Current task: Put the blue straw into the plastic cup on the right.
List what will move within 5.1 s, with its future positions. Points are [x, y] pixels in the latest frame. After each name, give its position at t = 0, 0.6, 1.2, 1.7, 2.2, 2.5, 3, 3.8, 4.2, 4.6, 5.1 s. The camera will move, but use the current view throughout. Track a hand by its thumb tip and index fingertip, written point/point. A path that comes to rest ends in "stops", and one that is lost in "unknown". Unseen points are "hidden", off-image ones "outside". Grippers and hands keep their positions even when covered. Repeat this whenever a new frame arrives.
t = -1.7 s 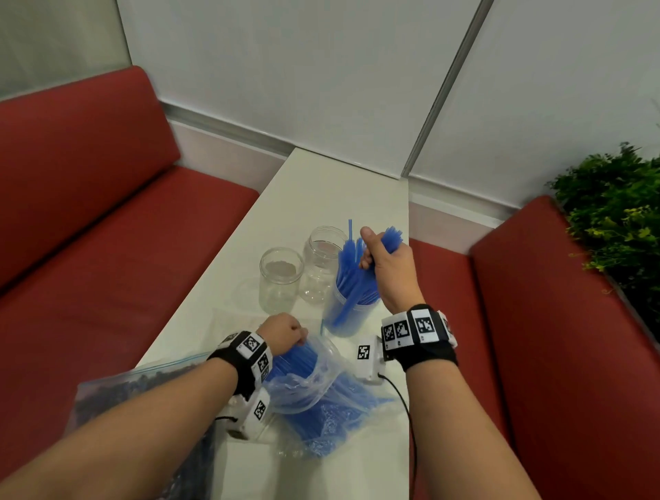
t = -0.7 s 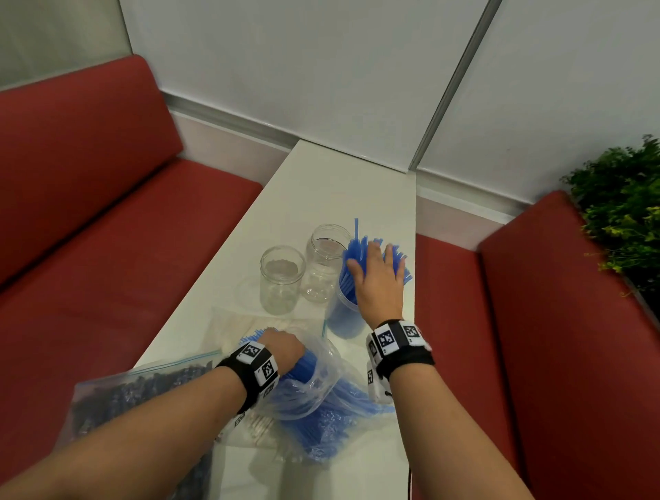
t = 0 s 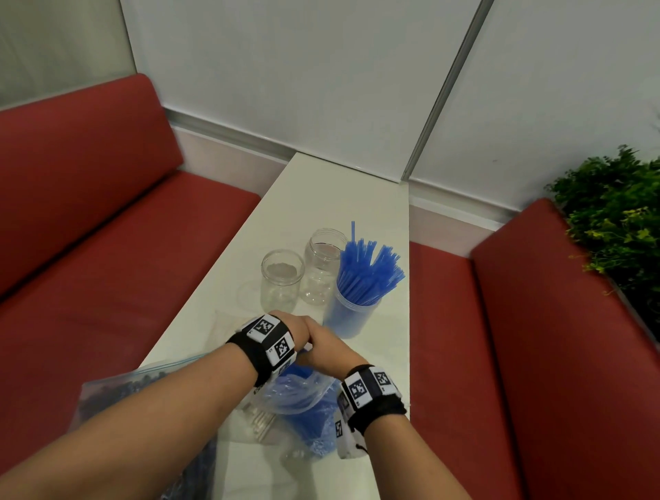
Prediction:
bunch of blue straws: [299, 371] [314, 335] [313, 325] [340, 265] [334, 271] [330, 299] [386, 245] [383, 262] hidden hidden hidden
left hand: [298, 338]/[298, 329] [307, 322]/[313, 314] [301, 316]/[308, 295] [288, 281]/[303, 292] [325, 312]/[319, 320] [307, 330]/[310, 343] [299, 371]/[306, 359] [293, 369]/[302, 366] stops
right hand: [294, 360]/[292, 323] [294, 341]/[294, 343] [299, 332]/[297, 321] [333, 246]/[337, 243] [320, 237]/[326, 253] [318, 261]/[325, 285] [376, 214]/[378, 239] [382, 232]/[392, 215] [367, 228]/[392, 208] [337, 248]/[367, 225] [366, 244]/[366, 241]

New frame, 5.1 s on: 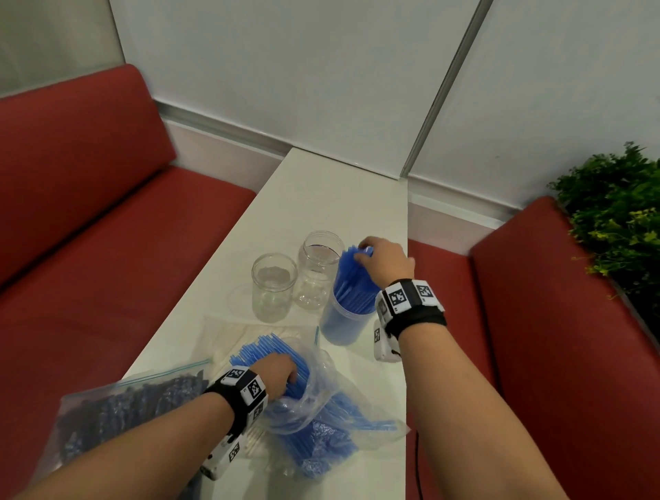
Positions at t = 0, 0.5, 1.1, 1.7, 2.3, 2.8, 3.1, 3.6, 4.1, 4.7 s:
bunch of blue straws: hidden hidden [295, 378] [301, 348] [393, 305] [398, 267] [388, 278] [371, 283] hidden hidden
left hand: [281, 380]/[294, 376] [281, 383]/[296, 369] [280, 356]/[274, 355] [338, 308]/[307, 318] [300, 312]/[302, 320] [282, 388]/[299, 371] [283, 384]/[298, 371] [278, 376]/[287, 370] [274, 376]/[278, 374] [298, 349]/[293, 347]
right hand: [361, 250]/[361, 245] [341, 261]/[368, 240] [298, 341]/[291, 312] [277, 349]/[287, 364] [385, 266]/[386, 284] [406, 228]/[401, 251] [382, 253]/[380, 269] [369, 263]/[385, 241] [382, 261]/[392, 238] [286, 371]/[291, 375]

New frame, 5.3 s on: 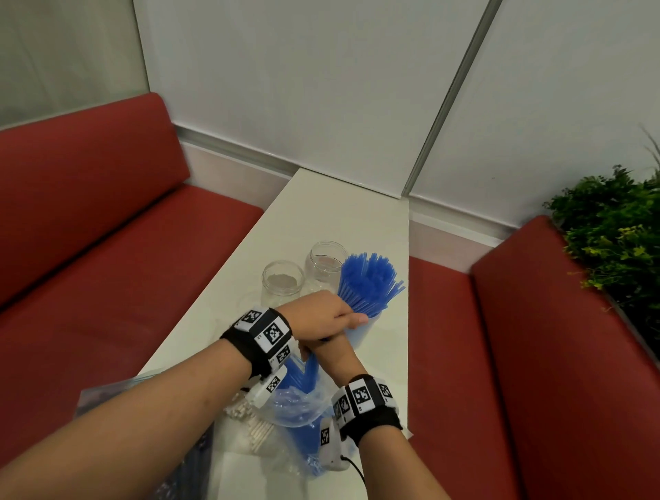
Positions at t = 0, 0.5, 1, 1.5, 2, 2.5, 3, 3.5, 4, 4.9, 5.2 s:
bunch of blue straws: [312, 361] [339, 287] [372, 283] [377, 279] hidden hidden hidden hidden hidden hidden hidden
bunch of blue straws: hidden hidden hidden hidden hidden hidden [300, 387] [308, 367] [314, 348] [338, 294] [371, 296]
left hand: [365, 313]/[346, 325] [311, 309]/[324, 327] [308, 351]/[304, 366] [297, 388]/[297, 382] [289, 384]/[301, 361] [285, 393]/[298, 359] [284, 366]/[282, 366] [302, 352]/[299, 347] [358, 306]/[346, 321] [317, 322]/[323, 333] [301, 361]/[303, 365]
right hand: [303, 331]/[300, 337] [329, 254]/[338, 273] [364, 248]/[367, 265] [368, 253]/[370, 268] [350, 273]/[361, 260] [357, 273]/[377, 259] [366, 266]/[379, 250] [292, 376]/[293, 371] [298, 337]/[299, 338] [330, 257]/[332, 277] [357, 260]/[361, 280]

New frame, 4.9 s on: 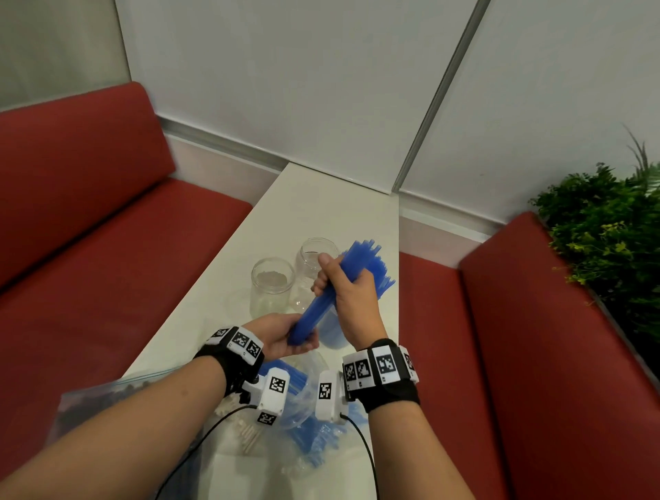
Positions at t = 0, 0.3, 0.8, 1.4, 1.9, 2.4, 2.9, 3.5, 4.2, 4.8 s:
bunch of blue straws: [330, 293] [363, 294] [369, 277] [366, 283] hidden hidden hidden hidden hidden hidden
bunch of blue straws: hidden hidden hidden [293, 389] [292, 385] [296, 358] [312, 330] [341, 278] [354, 298] [358, 285]
left hand: [309, 320]/[315, 332] [293, 360]/[294, 364] [284, 395]/[293, 371] [281, 374]/[280, 371] [279, 368]/[281, 364] [306, 334]/[293, 329] [350, 268]/[350, 280] [317, 297]/[322, 308] [303, 332]/[306, 344] [288, 401]/[296, 371]
right hand: [322, 256]/[324, 276] [349, 257]/[353, 278] [361, 250]/[361, 270] [358, 260]/[352, 256] [339, 293]/[328, 271] [283, 366]/[286, 373] [284, 321]/[299, 335] [316, 259]/[324, 282] [355, 254]/[359, 279] [345, 257]/[350, 275]

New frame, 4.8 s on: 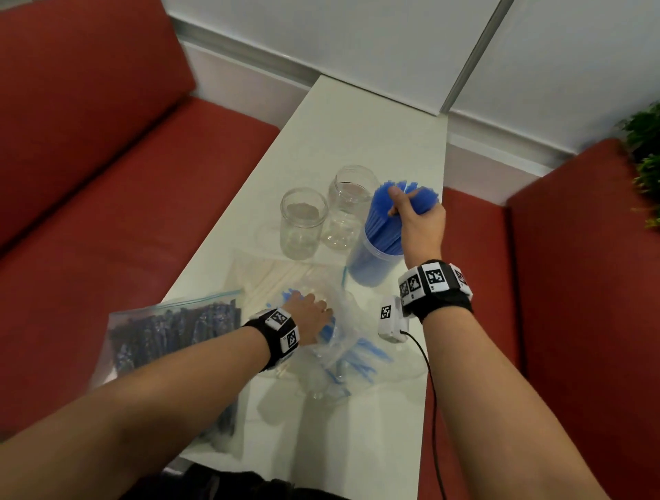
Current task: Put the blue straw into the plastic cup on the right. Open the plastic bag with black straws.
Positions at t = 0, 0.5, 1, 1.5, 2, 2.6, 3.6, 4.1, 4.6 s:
clear plastic bag: [338, 345] [338, 345] [338, 345] [338, 345] [338, 345] [338, 345] [336, 334] [317, 325] [320, 266]
bunch of blue straws: [338, 348] [330, 342] [325, 334] [321, 331] [362, 231] [386, 238] hidden hidden hidden
left hand: [320, 335]/[327, 307] [310, 327]/[315, 319] [310, 334]/[309, 320] [329, 274]/[318, 268] [335, 158]/[353, 195] [328, 266]/[330, 288] [313, 314]/[319, 316] [342, 298]/[327, 257] [265, 190]/[282, 200]
right hand: [389, 189]/[394, 210] [384, 204]/[395, 192] [334, 264]/[326, 239] [297, 295]/[300, 297] [344, 186]/[360, 221] [392, 180]/[407, 212] [387, 198]/[399, 185] [424, 206]/[427, 195] [398, 296]/[386, 297]

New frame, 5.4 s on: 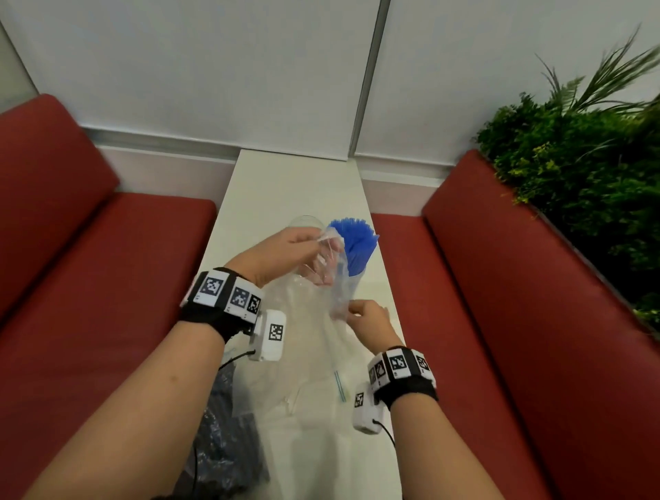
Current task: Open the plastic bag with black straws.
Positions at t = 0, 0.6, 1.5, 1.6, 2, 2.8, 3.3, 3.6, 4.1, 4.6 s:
clear plastic bag: [299, 322] [335, 285] [324, 306] [332, 302] [322, 314] [342, 268] [331, 280] [346, 266] [352, 264] [329, 311]
left hand: [323, 247]/[339, 249] [278, 283]/[284, 267] [297, 167]/[283, 224] [319, 180]/[302, 226] [281, 218]/[294, 214] [278, 210]/[260, 229] [273, 174]/[281, 187] [294, 181]/[273, 170] [295, 260]/[297, 254] [280, 274]/[290, 277]
right hand: [337, 310]/[335, 308] [366, 293]/[365, 311] [351, 337]/[347, 330] [360, 308]/[348, 302] [368, 272]/[367, 267] [403, 259]/[383, 264] [347, 300]/[340, 303] [381, 294]/[370, 294] [394, 303]/[393, 293] [416, 293]/[423, 270]

